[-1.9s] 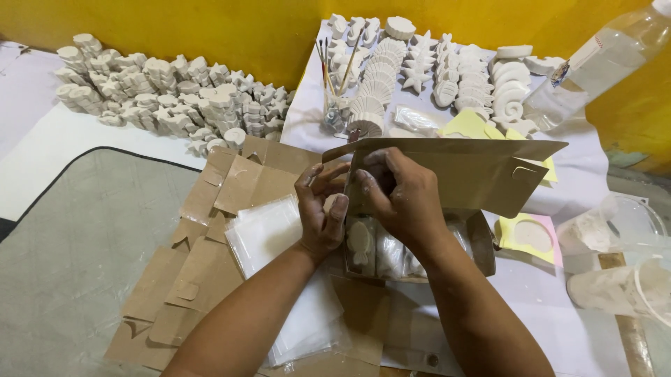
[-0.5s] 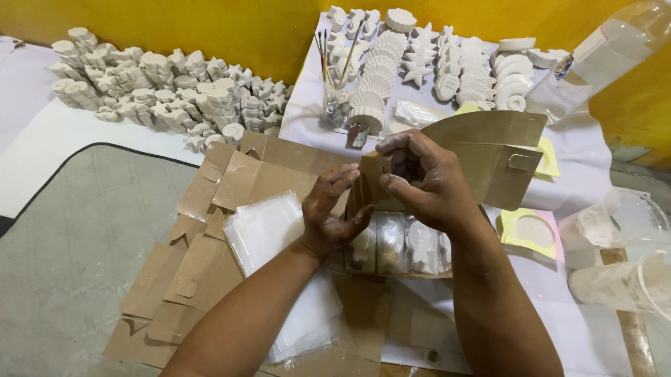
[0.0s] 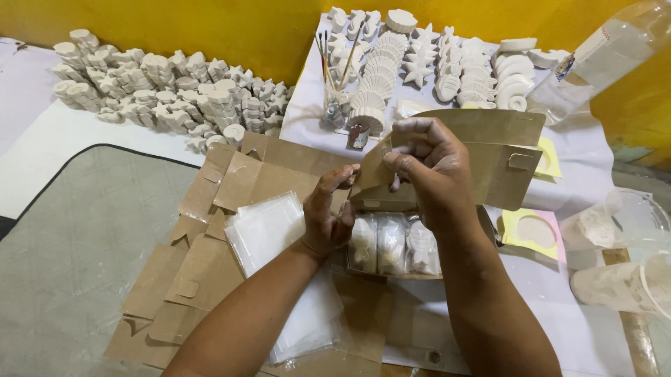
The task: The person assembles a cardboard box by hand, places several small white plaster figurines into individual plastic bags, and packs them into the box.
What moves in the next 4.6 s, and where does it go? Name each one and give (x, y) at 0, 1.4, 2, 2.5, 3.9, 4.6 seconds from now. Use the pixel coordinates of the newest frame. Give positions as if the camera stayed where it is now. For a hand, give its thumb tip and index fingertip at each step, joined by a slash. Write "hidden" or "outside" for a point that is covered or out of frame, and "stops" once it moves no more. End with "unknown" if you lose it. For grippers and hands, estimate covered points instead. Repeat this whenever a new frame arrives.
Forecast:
left hand: (346, 201)/(350, 172) (328, 175)/(344, 157) (334, 169)/(339, 168) (364, 188)/(362, 181) (365, 192)/(357, 181) (363, 195)/(348, 185)
right hand: (390, 154)/(398, 127) (364, 175)/(363, 168) (363, 179)/(364, 173) (389, 156)/(397, 140) (381, 171)/(380, 161) (377, 177)/(375, 165)

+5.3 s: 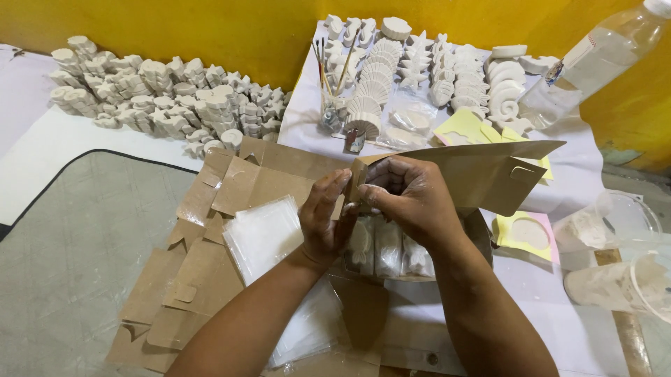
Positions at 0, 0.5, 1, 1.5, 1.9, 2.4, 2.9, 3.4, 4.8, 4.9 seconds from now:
left hand: (352, 205)/(347, 174) (344, 197)/(344, 172) (337, 195)/(342, 172) (329, 185)/(339, 179) (324, 180)/(340, 176) (330, 187)/(345, 171) (326, 179)/(343, 165) (339, 181)/(343, 175) (328, 173)/(338, 177) (330, 175)/(338, 177)
right hand: (363, 191)/(363, 182) (349, 190)/(352, 187) (366, 167)/(353, 166) (377, 151)/(371, 155) (366, 167)/(359, 168) (363, 184)/(358, 159) (354, 180)/(356, 169) (355, 181)/(355, 168) (358, 187)/(366, 194) (359, 187)/(367, 194)

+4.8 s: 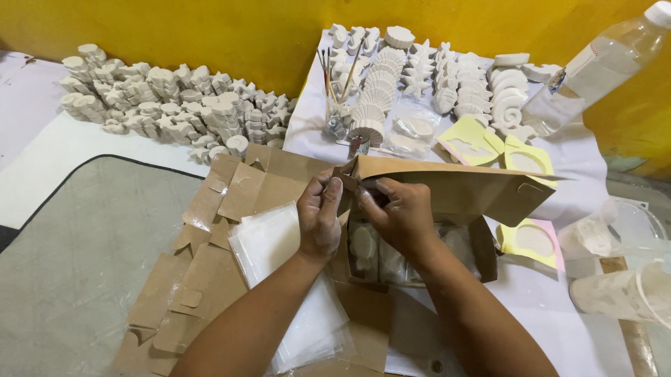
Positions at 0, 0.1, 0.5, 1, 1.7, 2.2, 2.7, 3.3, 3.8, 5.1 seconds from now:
left hand: (335, 178)/(344, 181) (337, 180)/(345, 181) (343, 183)/(341, 183) (355, 182)/(344, 178) (354, 182)/(340, 178) stops
right hand: (364, 192)/(372, 198) (365, 191)/(373, 198) (369, 193)/(369, 198) (364, 188)/(361, 187) (366, 191)/(369, 197) (357, 190)/(356, 195) (355, 193)/(357, 193) (357, 199)/(356, 194) (356, 198)/(356, 194) (364, 192)/(367, 192)

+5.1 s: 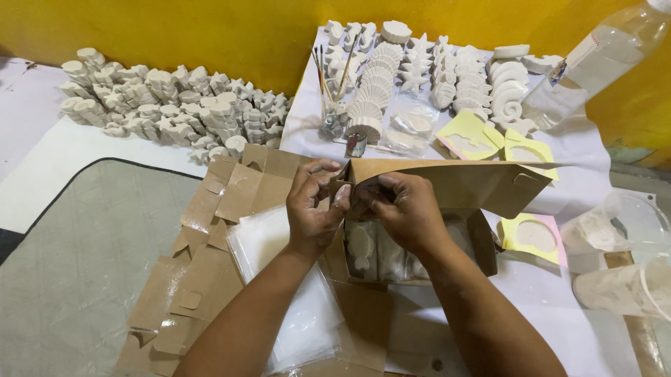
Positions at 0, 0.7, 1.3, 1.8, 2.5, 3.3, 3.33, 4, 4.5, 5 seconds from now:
brown cardboard box with hinged lid: (439, 213) (441, 213) (440, 213) (439, 211) (438, 212) (438, 213) (438, 213) (434, 213) (417, 219) (423, 221)
left hand: (346, 186)/(340, 183) (345, 188)/(346, 191) (335, 187)/(344, 178) (332, 189)/(332, 183) (343, 195)/(343, 173) (343, 193)/(346, 173) (343, 193)/(346, 173) (349, 192)/(340, 164) (346, 197)/(341, 171) (367, 202)/(335, 152)
right hand: (358, 191)/(361, 191) (359, 189)/(367, 193) (357, 189)/(367, 198) (358, 188)/(367, 198) (365, 190)/(366, 200) (362, 192)/(355, 192) (363, 193)/(357, 194) (368, 192)/(357, 193) (469, 200)/(455, 183) (569, 209)/(566, 165)

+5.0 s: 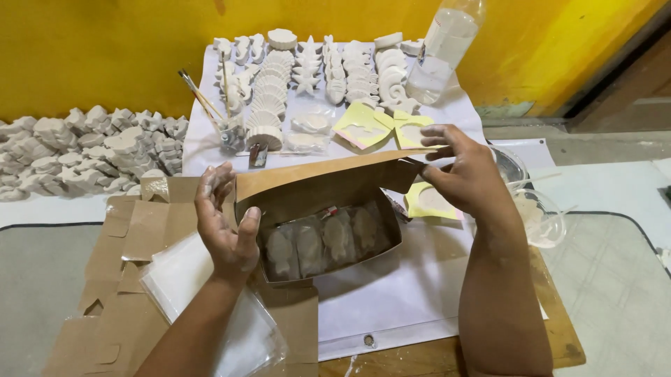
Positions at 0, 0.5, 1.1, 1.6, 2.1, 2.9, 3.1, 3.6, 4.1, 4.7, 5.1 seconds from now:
left hand: (255, 211)/(214, 170) (319, 234)/(311, 211) (436, 151)/(445, 143) (411, 154)/(418, 148) (401, 151)/(409, 156) (413, 178)/(392, 160) (396, 171)/(388, 169) (377, 165)/(376, 165) (377, 179)/(378, 169) (388, 170)/(385, 168) (384, 171)/(386, 174)
right hand: (434, 173)/(424, 136) (417, 168)/(405, 156) (417, 163)/(411, 156) (413, 167)/(414, 155) (413, 164)/(405, 158) (397, 180)/(395, 171) (398, 175)/(397, 168) (392, 169)/(393, 166) (393, 162)/(395, 170) (390, 169)/(394, 172) (387, 177)/(393, 174)

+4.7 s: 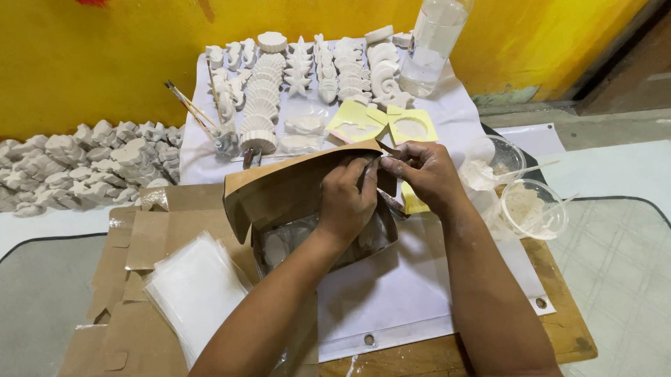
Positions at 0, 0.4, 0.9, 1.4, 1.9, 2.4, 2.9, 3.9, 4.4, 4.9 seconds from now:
left hand: (376, 166)/(373, 164) (372, 168)/(374, 170) (371, 169)/(368, 174) (377, 166)/(379, 164) (373, 165)/(375, 159) (375, 165)/(375, 157) (384, 172)/(382, 164) (378, 182)/(376, 180) stops

